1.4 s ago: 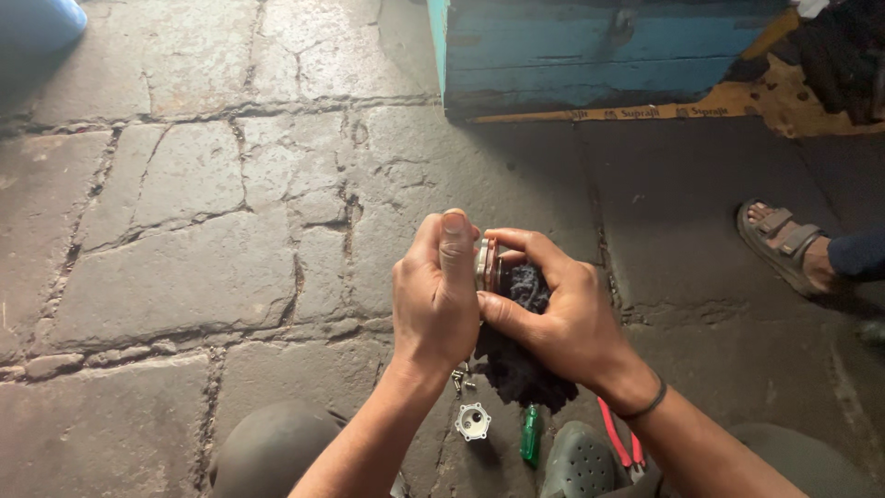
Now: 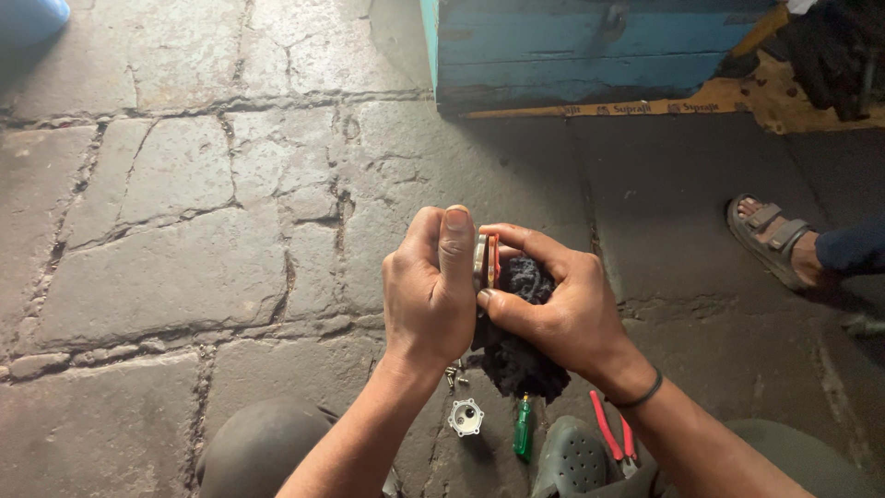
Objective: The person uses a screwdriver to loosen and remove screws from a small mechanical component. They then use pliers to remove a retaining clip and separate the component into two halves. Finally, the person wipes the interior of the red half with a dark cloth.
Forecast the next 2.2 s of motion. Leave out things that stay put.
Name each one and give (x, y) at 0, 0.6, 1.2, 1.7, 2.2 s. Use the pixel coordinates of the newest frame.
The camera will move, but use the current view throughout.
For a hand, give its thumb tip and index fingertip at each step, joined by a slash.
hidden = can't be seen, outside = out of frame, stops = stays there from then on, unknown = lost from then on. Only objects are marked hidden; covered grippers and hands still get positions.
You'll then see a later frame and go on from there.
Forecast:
metal pump component with red diaphragm: (485, 263) (476, 261) (456, 274) (463, 278) (448, 264)
left hand: (458, 211)/(465, 250) (443, 212)/(457, 239) (403, 215)/(450, 240) (419, 214)/(456, 246) (383, 209)/(441, 235)
right hand: (488, 301)/(485, 233) (473, 301)/(484, 232) (481, 296)/(483, 249) (483, 299)/(490, 253) (485, 278)/(492, 252)

